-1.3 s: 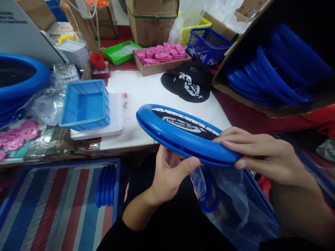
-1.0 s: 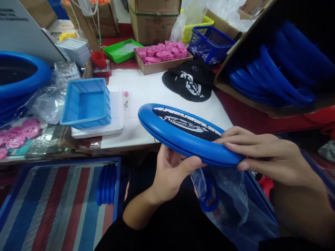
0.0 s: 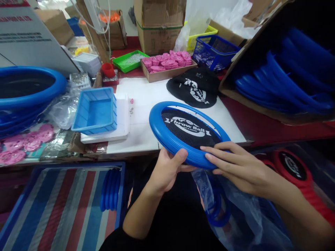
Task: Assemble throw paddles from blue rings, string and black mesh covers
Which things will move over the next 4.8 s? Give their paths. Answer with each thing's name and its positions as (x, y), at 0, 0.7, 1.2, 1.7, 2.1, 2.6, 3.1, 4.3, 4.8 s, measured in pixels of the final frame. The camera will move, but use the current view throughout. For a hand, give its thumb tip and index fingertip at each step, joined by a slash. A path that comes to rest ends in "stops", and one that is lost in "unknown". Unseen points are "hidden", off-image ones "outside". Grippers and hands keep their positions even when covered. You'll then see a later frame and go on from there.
blue paddle with black mesh: (188, 134) (181, 138) (184, 138) (183, 138) (185, 141) (195, 141) (200, 142) (205, 144) (206, 144)
left hand: (187, 148)/(185, 139) (173, 159)/(166, 163) (173, 164)/(165, 165) (173, 163)/(167, 165) (177, 165)/(172, 164) (206, 170)/(191, 156) (222, 166)/(202, 147) (224, 165)/(207, 147) (225, 166)/(208, 147)
right hand: (214, 168)/(203, 155) (194, 174)/(182, 170) (193, 177)/(182, 171) (193, 177)/(183, 171) (196, 178)/(188, 172) (227, 172)/(221, 155) (241, 171)/(231, 151) (246, 173)/(241, 156) (245, 172)/(240, 156)

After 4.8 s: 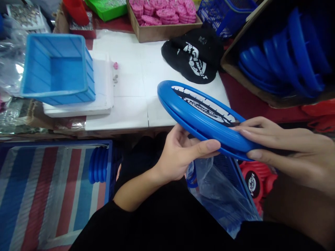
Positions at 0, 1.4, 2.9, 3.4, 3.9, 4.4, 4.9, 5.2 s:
blue paddle with black mesh: (205, 119) (215, 119) (191, 124) (185, 125) (181, 114) (176, 115) (171, 119) (174, 127)
left hand: (232, 144)/(206, 123) (239, 141)/(210, 121) (178, 143)/(168, 143) (172, 150)/(165, 137) (168, 136)/(159, 130) (163, 135)/(153, 126) (159, 136)/(151, 128) (157, 132)/(151, 129)
right hand: (242, 149)/(244, 132) (259, 156)/(259, 134) (194, 161)/(185, 155) (199, 153)/(220, 145) (198, 141)/(195, 138) (200, 136)/(194, 132) (191, 142)/(189, 137) (198, 147)/(192, 139)

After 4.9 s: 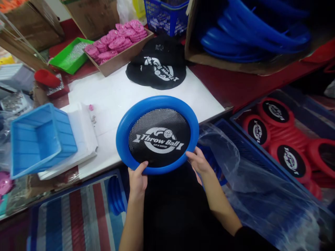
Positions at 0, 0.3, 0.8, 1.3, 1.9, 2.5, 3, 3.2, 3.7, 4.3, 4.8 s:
blue paddle with black mesh: (158, 135) (162, 143) (161, 143) (163, 145) (177, 157) (168, 173) (172, 177) (171, 177) (170, 175) (175, 179) (174, 184)
left hand: (149, 159)/(141, 152) (143, 158)/(141, 154) (141, 158)/(139, 155) (143, 159)/(139, 155) (154, 171)/(159, 164) (144, 180)/(155, 173) (148, 183)/(160, 177) (149, 183)/(160, 178) (160, 185)/(164, 175) (159, 197)/(158, 174) (175, 204)/(173, 183)
right hand: (185, 152)/(184, 145) (194, 155)/(188, 146) (196, 139)/(192, 138) (197, 137)/(192, 135) (209, 152)/(212, 135) (183, 184)/(177, 176) (183, 197)/(169, 175) (180, 193)/(169, 177) (175, 187)/(169, 176) (194, 195)/(181, 176) (186, 204)/(175, 186)

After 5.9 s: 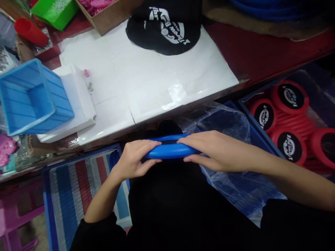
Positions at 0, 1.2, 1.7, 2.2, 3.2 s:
blue paddle with black mesh: (169, 147) (170, 144) (172, 144) (167, 147) (174, 154)
left hand: (161, 161)/(162, 146) (168, 156)/(168, 140) (139, 166)/(142, 142) (167, 163)/(165, 146) (165, 169)/(164, 149)
right hand: (186, 159)/(176, 146) (179, 152)/(176, 143) (196, 154)/(182, 139) (183, 161)/(172, 149) (194, 162)/(186, 148)

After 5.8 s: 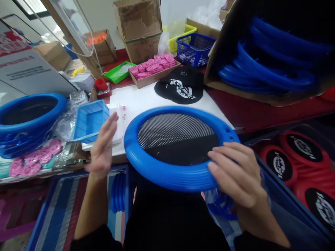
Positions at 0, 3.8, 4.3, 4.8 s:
blue paddle with black mesh: (179, 146) (127, 179) hidden hidden

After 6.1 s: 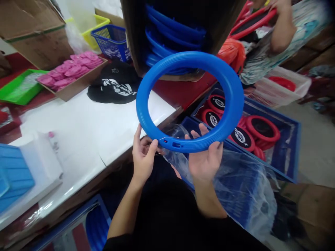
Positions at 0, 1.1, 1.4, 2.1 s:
blue plastic ring: (189, 102) (169, 104) (162, 136) (134, 101)
thin white string: (163, 153) (135, 169) (161, 198) (157, 175)
left hand: (156, 140)/(140, 123) (123, 132)/(124, 130) (165, 145)/(166, 142) (144, 181)/(135, 141)
right hand: (217, 139)/(214, 130) (198, 132)/(195, 124) (210, 144)/(198, 137) (178, 108)/(167, 108)

